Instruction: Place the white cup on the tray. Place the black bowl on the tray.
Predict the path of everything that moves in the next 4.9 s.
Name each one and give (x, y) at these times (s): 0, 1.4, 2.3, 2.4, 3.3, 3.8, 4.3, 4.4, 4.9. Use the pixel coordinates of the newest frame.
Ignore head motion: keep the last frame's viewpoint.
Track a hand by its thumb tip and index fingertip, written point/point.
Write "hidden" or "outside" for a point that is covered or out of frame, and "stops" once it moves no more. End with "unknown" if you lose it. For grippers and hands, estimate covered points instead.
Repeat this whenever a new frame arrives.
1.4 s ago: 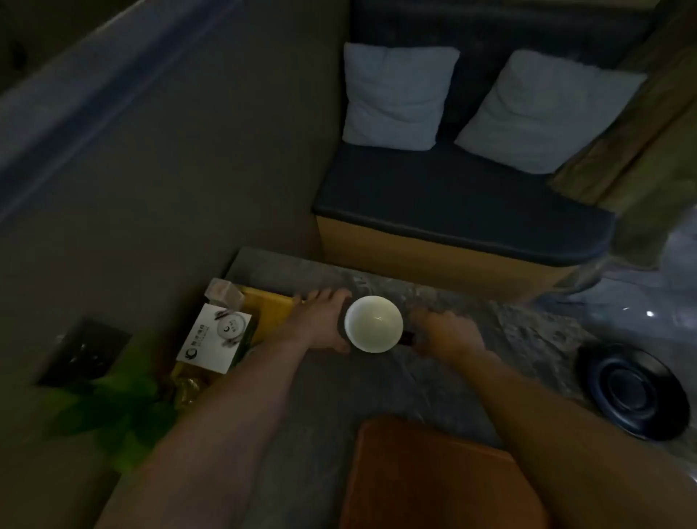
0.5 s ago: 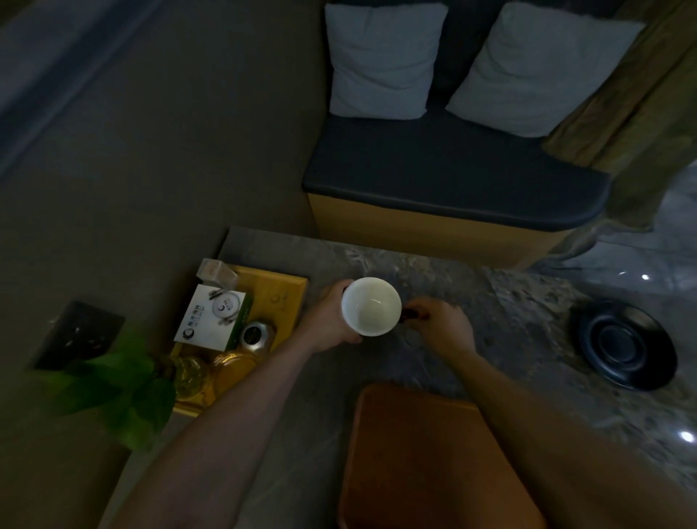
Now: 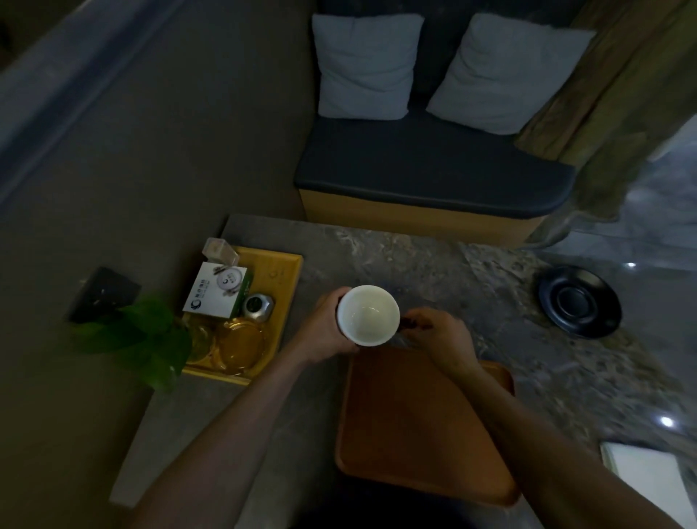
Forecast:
white cup with dark handle: (368, 316) (372, 362) stops
left hand: (369, 346)/(359, 288) (365, 377)/(358, 325) (375, 447)/(368, 418) (397, 472)/(389, 436) (540, 481)/(524, 444) (507, 371)/(495, 347) (517, 330)/(506, 301) (524, 326)/(513, 292) (555, 329)/(533, 274)
right hand: (403, 331)/(401, 319) (393, 401)/(397, 387) (486, 464)/(487, 453) (521, 491)/(521, 473) outside (663, 437)/(654, 418) (636, 359)/(633, 332) (632, 347)/(633, 317) (602, 342)/(620, 287)

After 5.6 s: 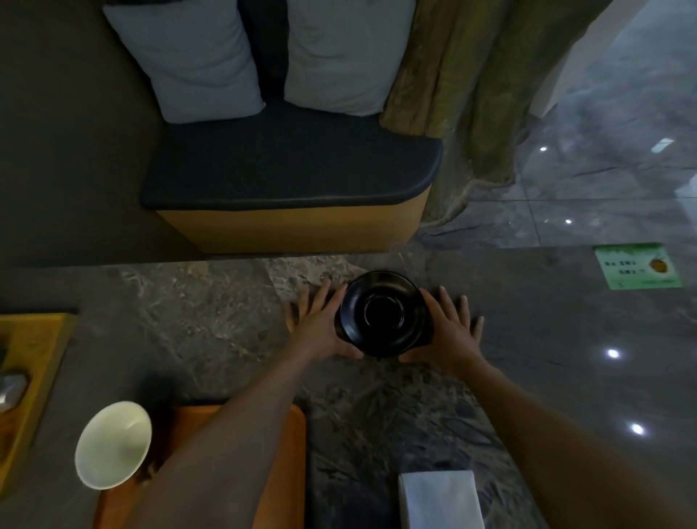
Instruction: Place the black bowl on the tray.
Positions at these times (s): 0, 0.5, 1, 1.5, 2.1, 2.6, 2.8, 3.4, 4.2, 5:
shallow black bowl: (383, 313) (377, 344) (339, 416) (272, 481) (240, 513) (247, 493) (248, 489) stops
left hand: (361, 355)/(344, 284) (358, 395)/(328, 314) (327, 485)/(279, 384) outside/(216, 446) outside/(198, 459) outside/(200, 451) outside/(200, 449) outside/(194, 447) outside outside/(365, 517)
right hand: (399, 357)/(423, 288) (401, 389)/(417, 307) (372, 464)/(383, 358) outside/(322, 416) outside/(294, 465) outside/(302, 443) outside/(303, 441) outside/(306, 441) outside outside/(489, 525)

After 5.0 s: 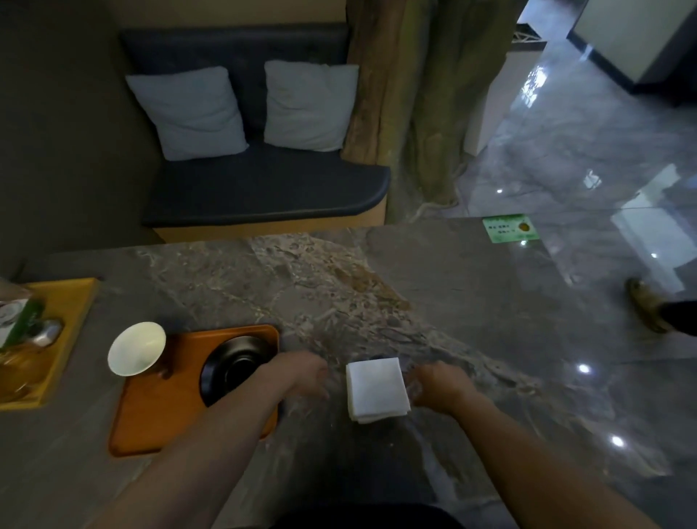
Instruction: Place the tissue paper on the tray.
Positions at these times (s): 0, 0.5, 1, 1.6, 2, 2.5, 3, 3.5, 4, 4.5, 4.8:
folded white tissue paper: (377, 389) (377, 391) (379, 393) (367, 387) (331, 410) (251, 424) (177, 428) (142, 434) (146, 419) stops
left hand: (327, 396)/(321, 383) (355, 382)/(348, 356) (358, 383)/(356, 361) (348, 379)/(339, 366) (302, 406)/(298, 388) (215, 413)/(210, 394) (149, 414)/(147, 395) (117, 423)/(122, 403) (128, 423)/(121, 391) (134, 422)/(127, 391) (134, 427)/(123, 391)
right hand: (406, 395)/(407, 383) (399, 391)/(388, 348) (397, 390)/(389, 351) (384, 382)/(388, 362) (350, 395)/(359, 365) (275, 403)/(282, 378) (205, 408)/(207, 387) (166, 426)/(165, 399) (167, 414)/(184, 384) (166, 419)/(189, 381) (160, 424)/(186, 379)

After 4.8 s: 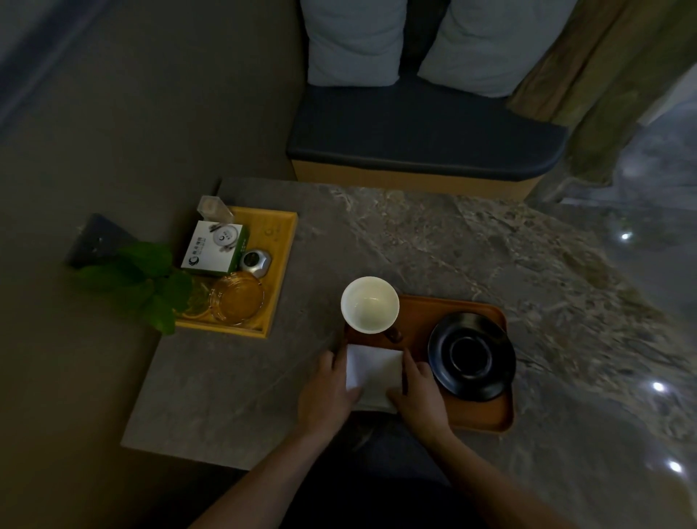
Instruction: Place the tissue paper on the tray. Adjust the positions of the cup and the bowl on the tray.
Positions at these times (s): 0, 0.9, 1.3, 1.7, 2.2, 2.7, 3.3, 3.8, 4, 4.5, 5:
white cup with dark handle: (370, 305) (370, 306) (370, 307) (371, 308) (373, 309) (377, 310) (381, 311) stops
left hand: (364, 385)/(345, 344) (350, 328)/(362, 272) (358, 334)/(359, 277) (360, 339)/(355, 275) (358, 337)/(364, 275) (366, 341)/(364, 277) (370, 342)/(366, 281) stops
right hand: (390, 389)/(408, 346) (371, 335)/(392, 287) (376, 335)/(389, 284) (392, 334)/(398, 285) (414, 324)/(402, 314) (419, 319)/(405, 303) (425, 319)/(412, 308) (420, 320)/(407, 307) (426, 323)/(413, 307) stops

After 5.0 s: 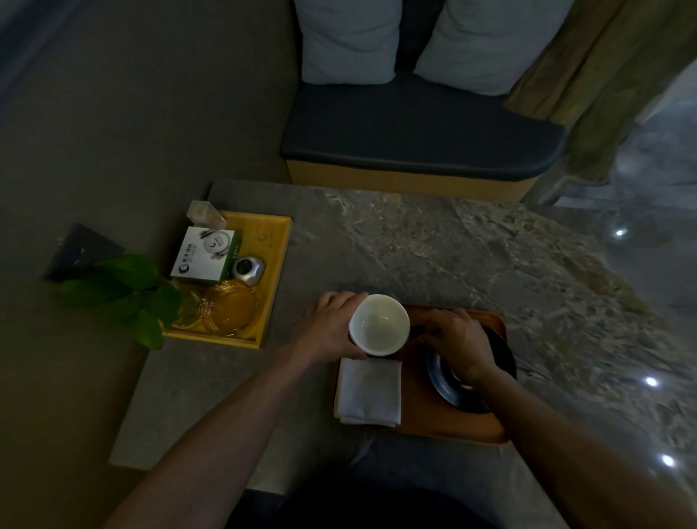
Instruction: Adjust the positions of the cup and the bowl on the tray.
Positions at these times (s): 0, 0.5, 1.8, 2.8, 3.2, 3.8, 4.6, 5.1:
left hand: (365, 355)/(363, 290) (362, 363)/(347, 332) (450, 407)/(426, 344) (448, 405)/(419, 344) (448, 409)/(417, 347) (445, 407)/(419, 345) stops
right hand: (424, 336)/(415, 320) (431, 354)/(439, 334) (502, 409)/(518, 345) (494, 410)/(515, 350) (493, 412)/(516, 350) (493, 412)/(511, 348) (490, 413)/(512, 350) (486, 416)/(511, 353)

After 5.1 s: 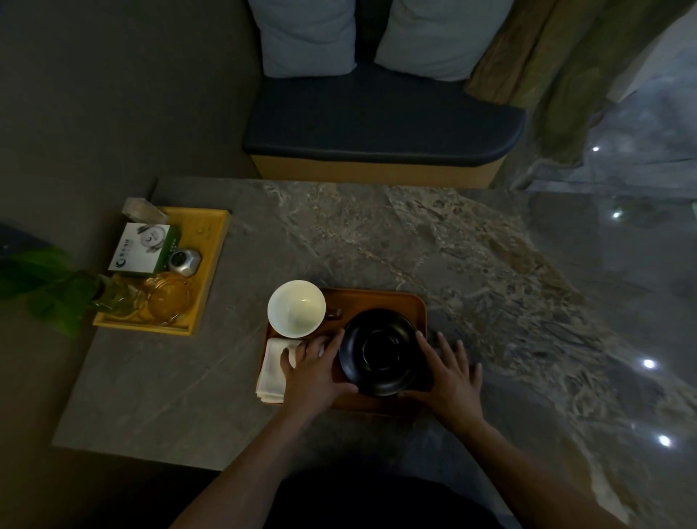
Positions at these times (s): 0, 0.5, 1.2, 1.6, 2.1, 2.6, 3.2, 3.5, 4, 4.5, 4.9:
left hand: (358, 384)/(339, 326) (358, 383)/(338, 326) (355, 383)/(339, 324) (339, 388)/(332, 336) (266, 398)/(271, 365) (264, 396)/(275, 347) (272, 395)/(279, 352) stops
right hand: (398, 391)/(423, 332) (397, 391)/(424, 332) (394, 393)/(422, 335) (387, 393)/(419, 339) (316, 416)/(326, 382) (300, 399)/(307, 346) (306, 399)/(308, 345) stops

